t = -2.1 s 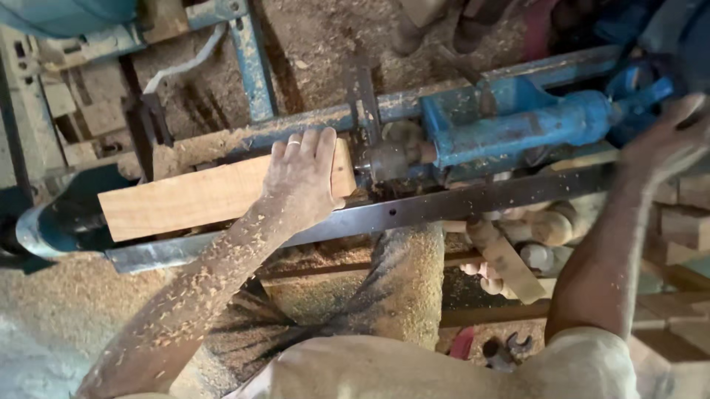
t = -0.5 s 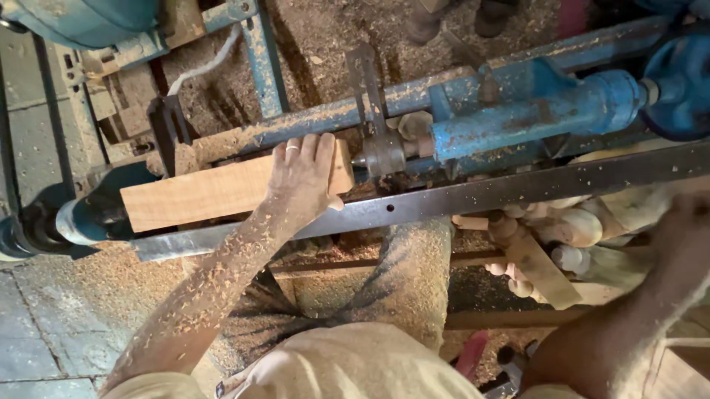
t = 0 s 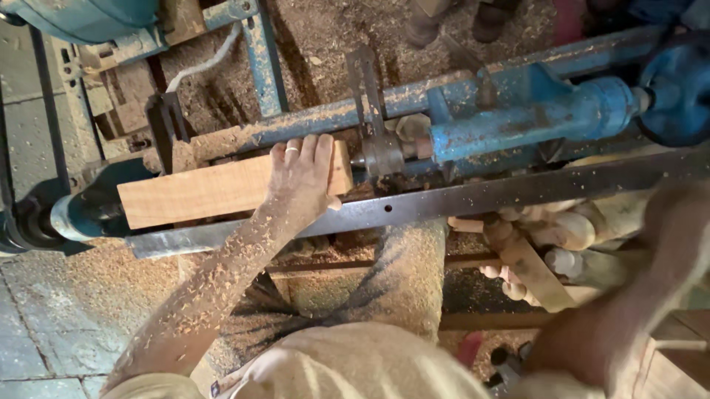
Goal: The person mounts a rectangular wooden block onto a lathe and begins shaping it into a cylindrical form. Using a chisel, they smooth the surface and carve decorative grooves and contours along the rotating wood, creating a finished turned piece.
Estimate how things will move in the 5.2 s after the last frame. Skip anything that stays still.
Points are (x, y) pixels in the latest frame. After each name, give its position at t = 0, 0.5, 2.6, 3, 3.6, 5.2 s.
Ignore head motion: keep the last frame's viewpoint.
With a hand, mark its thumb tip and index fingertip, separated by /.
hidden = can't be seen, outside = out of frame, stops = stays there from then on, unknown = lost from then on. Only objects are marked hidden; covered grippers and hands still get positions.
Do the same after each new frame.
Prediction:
wooden block: (233, 185) (233, 194) (236, 181) (231, 185) (215, 197) (260, 204)
blue tailstock handwheel: (677, 91) (679, 98) (689, 89) (674, 91) (649, 76) hidden
left hand: (337, 201)/(324, 140) (329, 183)/(326, 139) (338, 196)/(327, 140) (335, 198)/(325, 141) (341, 192)/(319, 133) (371, 199)/(364, 141)
right hand: (682, 126)/(680, 123) (705, 133)/(709, 119) (686, 123)/(677, 131) (679, 58)/(670, 68) (659, 3)/(660, 19) unknown

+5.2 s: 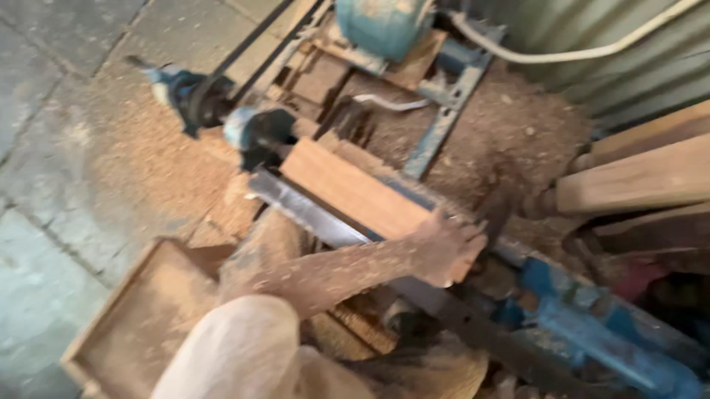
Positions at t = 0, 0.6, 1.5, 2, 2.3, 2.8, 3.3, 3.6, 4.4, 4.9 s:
wooden block: (372, 202) (367, 191) (387, 165) (376, 172) (363, 180) (381, 193) (350, 260) stops
metal tailstock locking lever: (587, 237) (587, 237) (587, 237) (664, 236) (571, 217) (590, 188) hidden hidden hidden hidden
left hand: (448, 274)/(485, 233) (453, 264)/(474, 227) (437, 248)/(466, 213) (447, 255)/(475, 208) (450, 271)/(472, 220) (375, 152)/(351, 152) (275, 170)/(284, 177) (272, 171)/(292, 181) (284, 180)/(281, 160) (272, 393)/(285, 371)

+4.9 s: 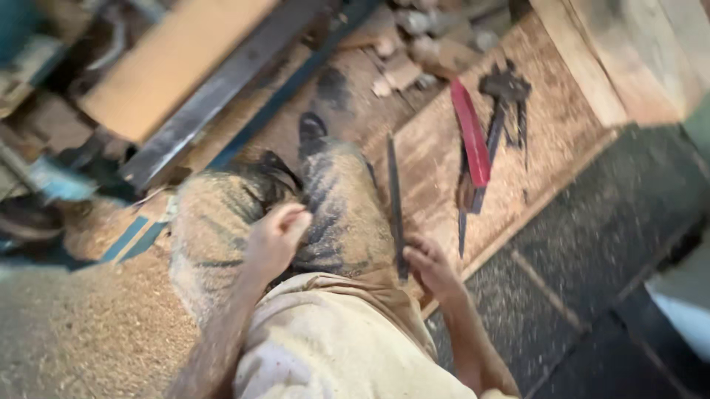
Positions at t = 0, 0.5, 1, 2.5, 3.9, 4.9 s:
long steel chisel: (396, 208) (267, 198) (270, 181) (256, 171) (250, 180) (255, 171)
left hand: (309, 215)/(304, 206) (255, 197)/(266, 195) (213, 163)/(245, 142) (218, 162)/(219, 134) (218, 168)/(225, 138) (213, 159)/(209, 140)
right hand: (404, 248)/(396, 241) (292, 248)/(289, 244) (270, 206)/(269, 208) (259, 205)/(254, 181) (244, 220)/(246, 190) (264, 199)/(255, 172)

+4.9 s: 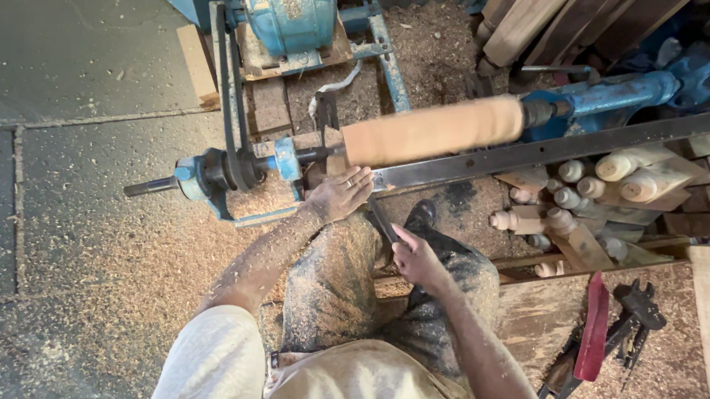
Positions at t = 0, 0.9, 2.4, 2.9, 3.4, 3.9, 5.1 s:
long steel chisel: (382, 219) (375, 250) (389, 220) (386, 219) (394, 244) (381, 219) (383, 218)
left hand: (360, 197)/(369, 181) (355, 219)/(371, 207) (370, 198)/(387, 182) (372, 197)/(385, 179) (373, 219)/(399, 209) (354, 203)/(383, 183) (364, 200)/(377, 178)
right hand: (392, 249)/(391, 223) (389, 277)/(387, 248) (395, 251)/(396, 229) (389, 248)/(387, 227) (401, 286)/(401, 259) (380, 250)/(383, 228) (395, 246)/(392, 224)

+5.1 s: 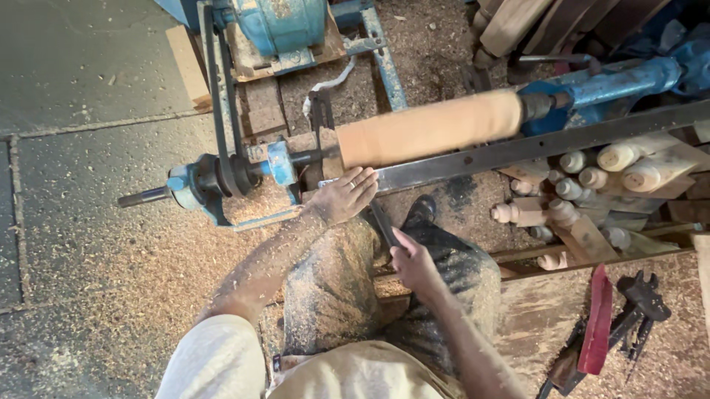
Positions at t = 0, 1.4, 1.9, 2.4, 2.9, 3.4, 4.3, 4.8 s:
long steel chisel: (382, 222) (373, 219) (374, 237) (375, 216) (375, 215) (377, 215) (376, 202) (377, 214)
left hand: (361, 204)/(375, 182) (361, 199)/(376, 178) (357, 206)/(378, 188) (361, 194)/(381, 176) (360, 194)/(381, 172) (361, 191)/(379, 172) (376, 225)/(375, 240) (361, 202)/(382, 182)
right hand: (394, 250)/(390, 227) (372, 250)/(377, 227) (375, 267)/(380, 242) (372, 249)/(377, 227) (372, 245)/(376, 223) (378, 243)/(379, 218) (383, 255)/(382, 241) (379, 240)/(380, 219)

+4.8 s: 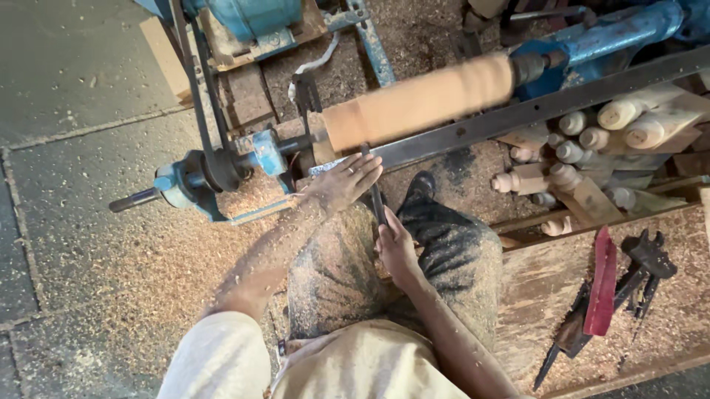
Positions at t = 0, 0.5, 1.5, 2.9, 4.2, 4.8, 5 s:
left hand: (359, 188)/(380, 166) (360, 183)/(370, 164) (360, 178)/(365, 160) (359, 176)/(362, 160) (361, 177)/(367, 158) (353, 178)/(374, 156) (350, 179)/(374, 157)
right hand: (380, 226)/(380, 204) (390, 227)/(387, 207) (379, 224)/(375, 205) (391, 220)/(385, 201) (392, 217)/(387, 197) (364, 226)/(367, 205) (367, 225)/(369, 204)

